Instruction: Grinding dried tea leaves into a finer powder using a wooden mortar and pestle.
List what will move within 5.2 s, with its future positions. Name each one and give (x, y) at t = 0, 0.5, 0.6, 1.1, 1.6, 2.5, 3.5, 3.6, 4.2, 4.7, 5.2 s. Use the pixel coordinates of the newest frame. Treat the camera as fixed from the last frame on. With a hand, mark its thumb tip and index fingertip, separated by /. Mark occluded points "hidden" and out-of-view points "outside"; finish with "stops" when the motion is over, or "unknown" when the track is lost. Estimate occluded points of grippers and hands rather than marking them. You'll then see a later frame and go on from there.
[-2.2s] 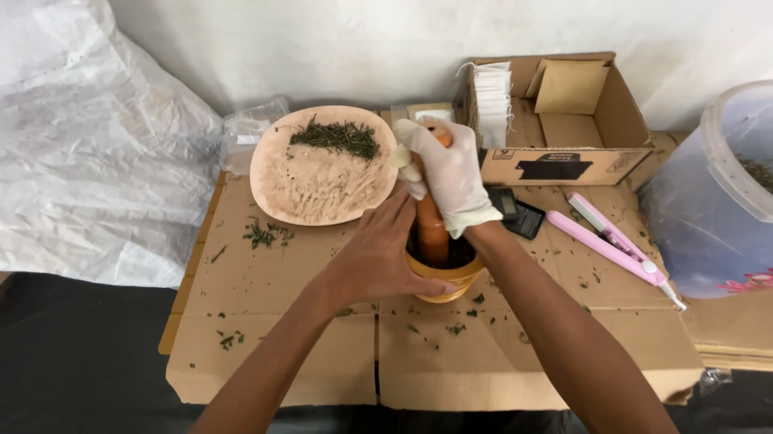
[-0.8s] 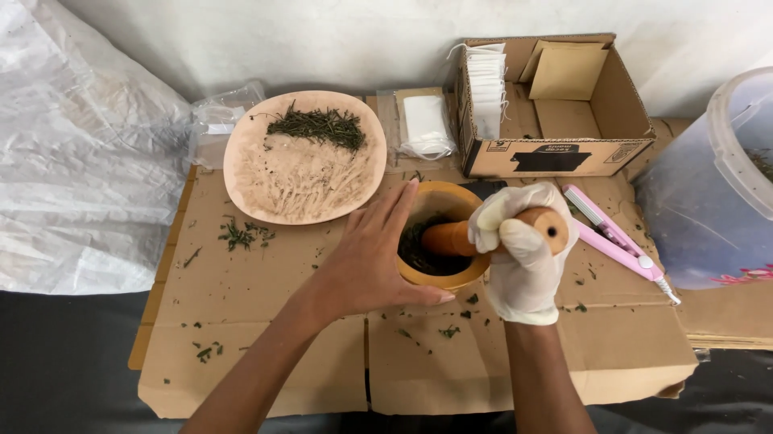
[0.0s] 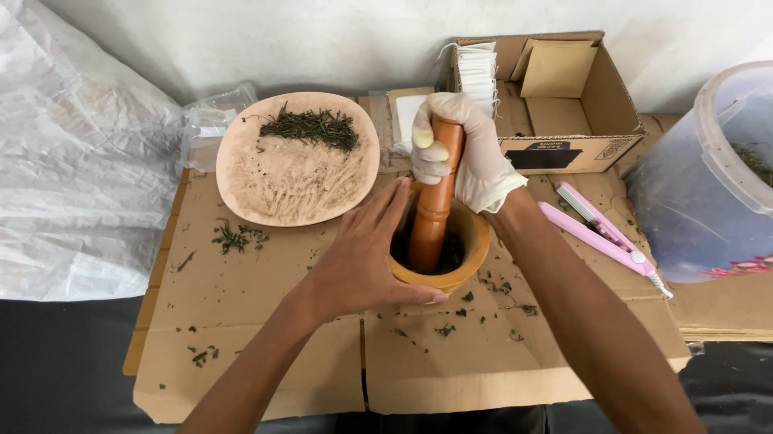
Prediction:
wooden pestle: (435, 195) (421, 191) (422, 188) (441, 197) (451, 211) (445, 212) (433, 219) (455, 195) (464, 211) (435, 208) (436, 231)
left hand: (445, 310)/(408, 182) (445, 304)/(411, 185) (444, 306)/(408, 186) (445, 305)/(407, 183) (447, 310)/(406, 182) (447, 306)/(429, 166) (445, 306)/(431, 176) (447, 311)/(426, 166) (445, 307)/(424, 159) (447, 308)/(428, 177) (452, 310)/(440, 185)
right hand: (431, 99)/(419, 133) (391, 131)/(393, 159) (410, 122)/(404, 154) (409, 150)/(408, 175) (437, 163)/(423, 179) (437, 186)/(433, 206) (409, 175)/(411, 192) (421, 163)/(420, 175) (459, 175)/(455, 195) (424, 161)/(419, 180) (390, 190)/(391, 210)

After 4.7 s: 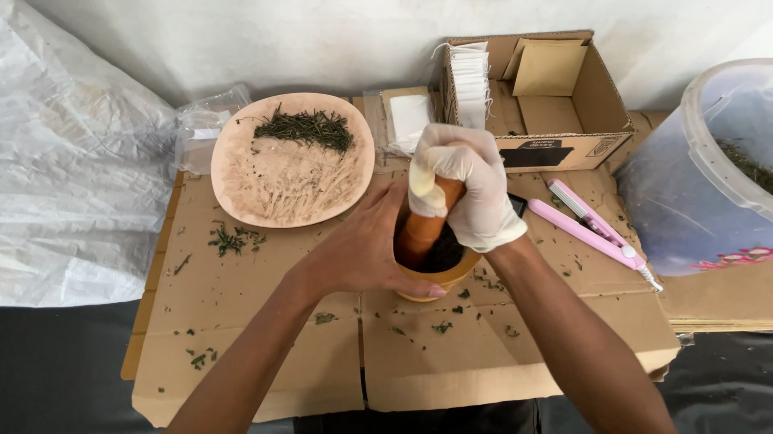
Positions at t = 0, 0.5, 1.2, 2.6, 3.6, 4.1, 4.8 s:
wooden pestle: (431, 210) (433, 232) (441, 205) (427, 205) (469, 218) (461, 230) (470, 208)
right hand: (420, 165)/(415, 183) (387, 193)/(388, 212) (420, 152)/(417, 178) (413, 149)/(408, 168) (445, 171)/(445, 188) (439, 202)/(434, 206) (462, 161)/(456, 169)

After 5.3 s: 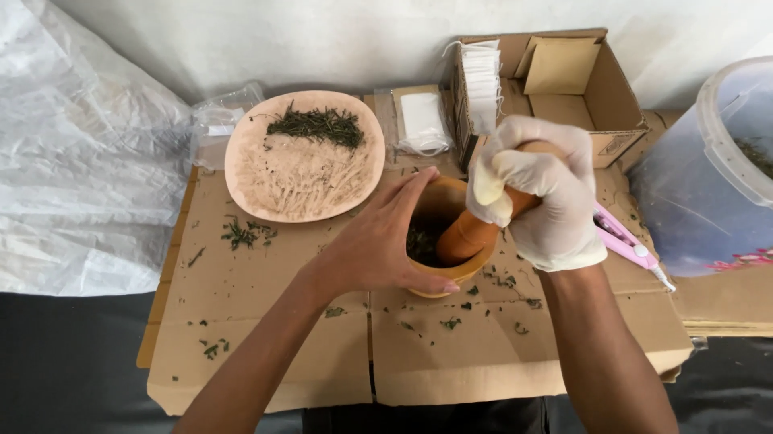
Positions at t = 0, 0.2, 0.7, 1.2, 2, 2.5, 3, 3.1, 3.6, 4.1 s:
wooden pestle: (493, 210) (478, 204) (465, 218) (465, 222) (473, 203) (457, 224) (453, 204) (464, 220) (451, 193) (471, 189)
right hand: (494, 170)/(480, 180) (490, 160)/(483, 181) (434, 185)/(437, 214) (459, 193)/(462, 213) (450, 177)/(457, 202) (424, 208)/(435, 230) (441, 163)/(439, 186) (437, 188)/(452, 218) (444, 139)/(436, 164) (459, 141)/(445, 168)

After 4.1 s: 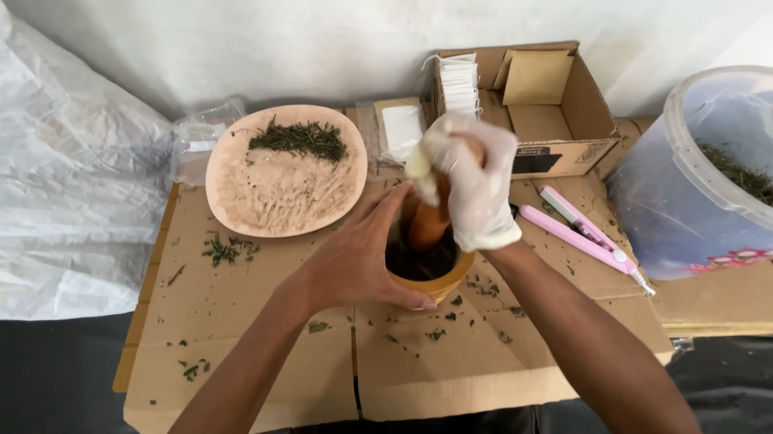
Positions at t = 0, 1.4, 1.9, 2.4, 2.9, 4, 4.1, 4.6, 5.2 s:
wooden pestle: (440, 198) (432, 198) (428, 247) (438, 237) (422, 218) (430, 193) (415, 197) (442, 212) (432, 225)
right hand: (427, 151)/(415, 178) (412, 145)/(409, 167) (386, 220)/(395, 245) (408, 203)/(412, 229) (412, 171)/(411, 201) (425, 137)/(421, 163) (410, 140)/(405, 166) (423, 173)/(414, 200) (401, 185)/(407, 218)

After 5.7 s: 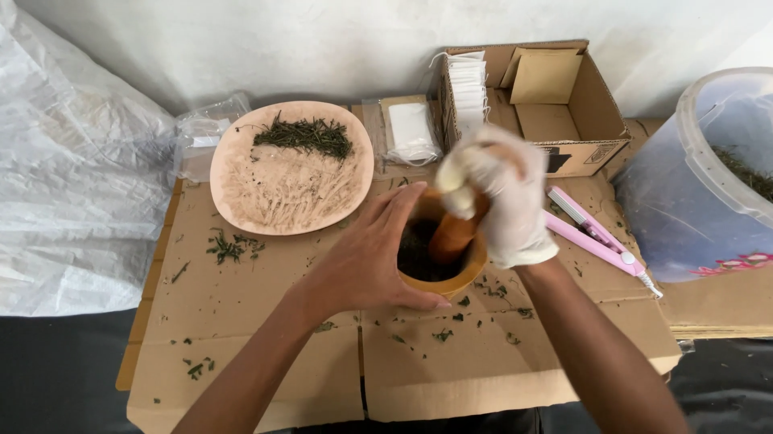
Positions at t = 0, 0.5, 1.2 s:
wooden pestle: (469, 210) (445, 203) (461, 215)
right hand: (460, 159)/(447, 184) (467, 108)/(454, 138) (478, 162)/(485, 183)

